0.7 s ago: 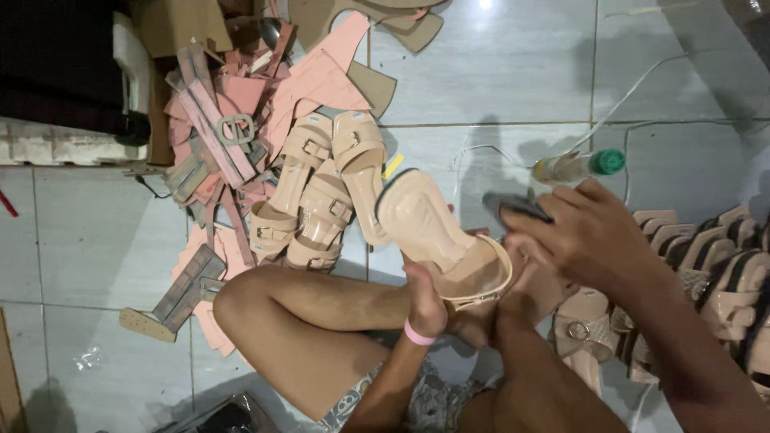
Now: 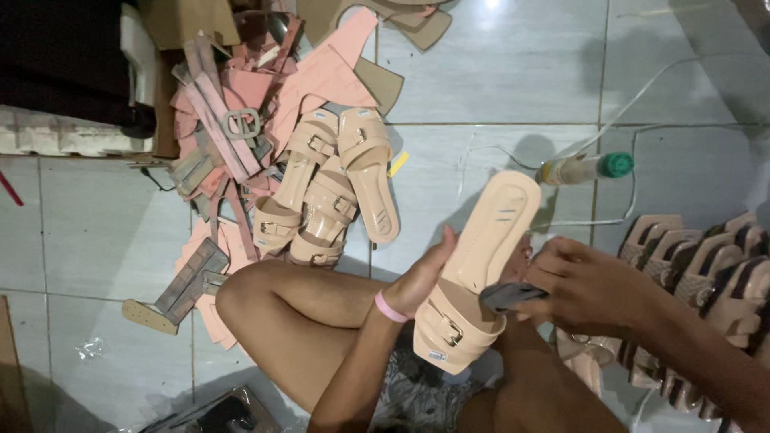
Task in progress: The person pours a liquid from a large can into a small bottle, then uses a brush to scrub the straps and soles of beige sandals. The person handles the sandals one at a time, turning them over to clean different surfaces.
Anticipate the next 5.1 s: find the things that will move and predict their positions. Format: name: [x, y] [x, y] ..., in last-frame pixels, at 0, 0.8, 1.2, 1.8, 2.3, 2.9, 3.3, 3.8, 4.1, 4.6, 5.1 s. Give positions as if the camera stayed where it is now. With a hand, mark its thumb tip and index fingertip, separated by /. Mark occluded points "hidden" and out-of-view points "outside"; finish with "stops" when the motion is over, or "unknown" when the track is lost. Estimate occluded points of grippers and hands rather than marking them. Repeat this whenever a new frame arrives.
beige buckle sandal: [479, 272] [481, 286] [452, 287] [464, 281] [474, 279] [472, 279] [464, 263] [472, 263] [468, 270] [469, 267] [476, 265]
dark grey scrubbing pad: [511, 295] [505, 294] [649, 184] [641, 170] [676, 218] [653, 173] [624, 255] [481, 282] [499, 265] [497, 268] [484, 282]
small plastic bottle with green cap: [584, 170] [584, 170] [584, 170] [586, 164] [701, 195] [584, 172] [565, 160] stops
left hand: [446, 225]/[496, 236] [469, 233]/[506, 250] [455, 295]/[438, 238] [438, 336]/[422, 273] [438, 323]/[440, 257] [436, 318]/[432, 253] [431, 297]/[431, 237] [433, 301]/[439, 240] [435, 305]/[441, 244] stops
right hand: [535, 301]/[508, 296] [522, 314]/[506, 304] [627, 204]/[630, 197] [596, 162]/[653, 159] [722, 204]/[698, 188] [617, 168]/[656, 161] [595, 268]/[594, 248] [506, 295]/[472, 273] [511, 295]/[483, 277] [516, 296]/[492, 281] [513, 297]/[488, 276]

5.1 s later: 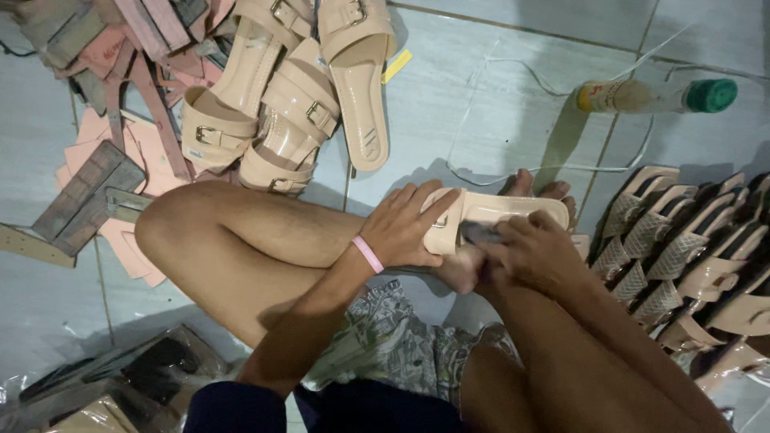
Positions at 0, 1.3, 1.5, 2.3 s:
dark grey scrubbing pad: [482, 233] [492, 227] [500, 221] [484, 241]
right hand: [513, 252]/[489, 228] [510, 258]/[497, 240] [514, 259]/[505, 242] [518, 254]/[504, 240]

